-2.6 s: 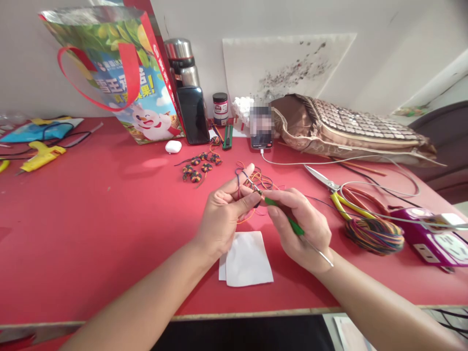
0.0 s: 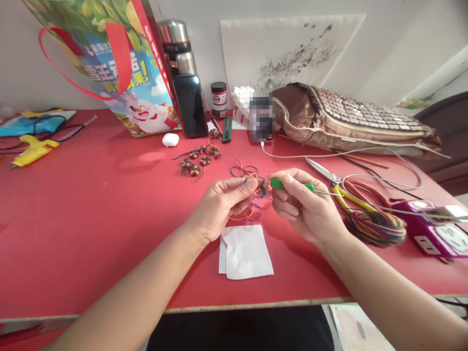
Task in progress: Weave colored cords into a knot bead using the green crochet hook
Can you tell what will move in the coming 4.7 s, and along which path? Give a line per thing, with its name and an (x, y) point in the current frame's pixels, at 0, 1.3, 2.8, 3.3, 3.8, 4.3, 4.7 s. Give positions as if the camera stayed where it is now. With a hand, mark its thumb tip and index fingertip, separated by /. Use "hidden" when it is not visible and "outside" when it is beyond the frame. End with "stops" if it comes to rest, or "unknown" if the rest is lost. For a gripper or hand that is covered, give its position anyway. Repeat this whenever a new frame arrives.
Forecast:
green crochet hook: (292, 185) (295, 197) (297, 187) (291, 191) (294, 202) (294, 212) (288, 222)
multicolored cords with partly woven knot: (253, 190) (247, 191) (251, 191) (249, 191) (248, 192) (242, 193) (241, 192)
left hand: (265, 181)/(265, 189) (252, 178)/(243, 179) (261, 185)/(255, 181) (257, 186)/(249, 174) (259, 186)/(250, 172) (250, 185)/(244, 173) (249, 180)/(240, 168)
right hand: (281, 177)/(275, 182) (273, 189)/(266, 188) (280, 179)/(279, 184) (276, 184)/(270, 185) (269, 196)/(260, 187) (270, 199)/(259, 199) (273, 197)/(254, 187)

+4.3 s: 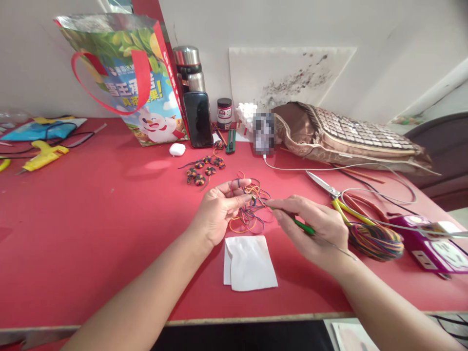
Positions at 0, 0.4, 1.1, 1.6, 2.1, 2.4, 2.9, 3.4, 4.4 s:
green crochet hook: (301, 224) (294, 234) hidden hidden (292, 219) (292, 219) (292, 219) hidden hidden
multicolored cords with partly woven knot: (249, 204) (248, 202) (244, 197) (250, 193) (254, 193) stops
left hand: (257, 196)/(250, 184) (256, 192)/(248, 179) (254, 187)/(244, 181) (253, 185)/(244, 181) (249, 182)/(242, 171) (255, 189)/(257, 192) (251, 183)/(248, 186) (257, 190)/(251, 191) (260, 192)/(254, 193)
right hand: (277, 211)/(266, 210) (278, 209)/(260, 198) (244, 192)/(246, 195) (253, 185)/(256, 198) (264, 184)/(273, 197) (255, 194)/(259, 202) (258, 188)/(262, 200) (260, 186)/(261, 189) (259, 188)/(262, 192)

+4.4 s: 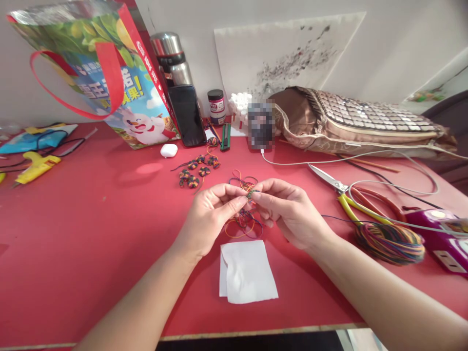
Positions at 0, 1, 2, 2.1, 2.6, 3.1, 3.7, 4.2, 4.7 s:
left hand: (252, 197)/(247, 197) (254, 195)/(243, 195) (249, 196)/(235, 197) (249, 197)/(236, 196) (249, 197)/(236, 195) (245, 197)/(244, 194) (251, 201)/(242, 194) (248, 198)/(241, 194) (246, 199)/(246, 198)
right hand: (250, 193)/(256, 195) (251, 200)/(251, 201) (253, 191)/(252, 193) (254, 189)/(252, 192) (252, 191)/(253, 198) (252, 193)/(254, 199) (251, 192)/(252, 199) (249, 194)/(251, 202) (249, 197)/(254, 205)

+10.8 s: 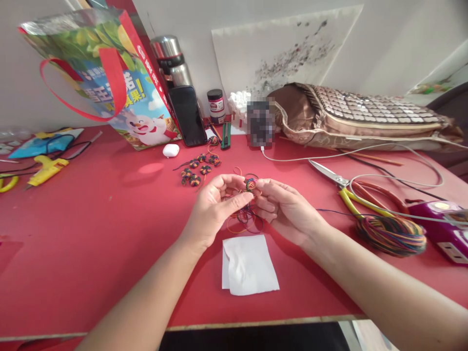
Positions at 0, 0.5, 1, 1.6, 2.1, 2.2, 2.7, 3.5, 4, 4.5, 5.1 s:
green crochet hook: hidden hidden hidden (288, 233) (288, 233) (288, 233) (282, 212) (276, 192) (290, 177) (267, 179) (272, 183)
left hand: (254, 192)/(244, 183) (250, 188)/(248, 193) (248, 191)/(246, 201) (244, 188)/(250, 178) (247, 191)/(253, 189) (250, 193)/(253, 193) (252, 193)/(249, 200) (247, 190)/(244, 194) (247, 189)/(245, 195) (250, 191)/(250, 198) (261, 196)/(249, 204)
right hand: (254, 181)/(259, 191) (254, 183)/(254, 178) (246, 199)/(250, 199) (249, 192)/(254, 195) (248, 192)/(255, 195) (248, 191)/(256, 195) (246, 192)/(252, 195) (279, 202)/(284, 198) (281, 185)/(301, 189) (254, 182)/(268, 193) (288, 156)/(281, 173)

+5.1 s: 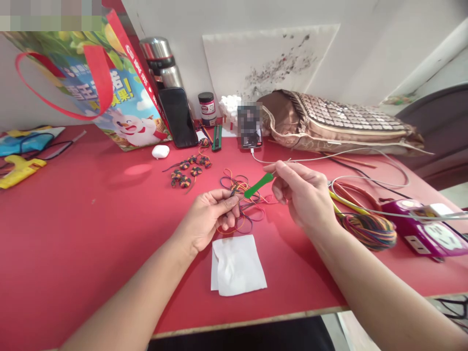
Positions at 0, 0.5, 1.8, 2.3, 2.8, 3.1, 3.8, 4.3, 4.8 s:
green crochet hook: (259, 184) (253, 182) (264, 200) (265, 199) (265, 198) (259, 204) (263, 198) (274, 197) (267, 205)
left hand: (250, 198)/(239, 205) (244, 193)/(234, 202) (236, 201)/(245, 200) (241, 198)/(248, 195) (244, 195)/(237, 198) (247, 202)/(237, 205) (234, 192)/(231, 195) (235, 186)/(226, 194) (236, 189)/(230, 197)
right hand: (274, 159)/(268, 175) (256, 192)/(243, 180) (240, 203)/(244, 206) (241, 202)/(245, 206) (244, 200)/(246, 203) (245, 202)/(239, 204) (247, 201)/(239, 192) (252, 192)/(246, 187) (247, 200)/(243, 204)

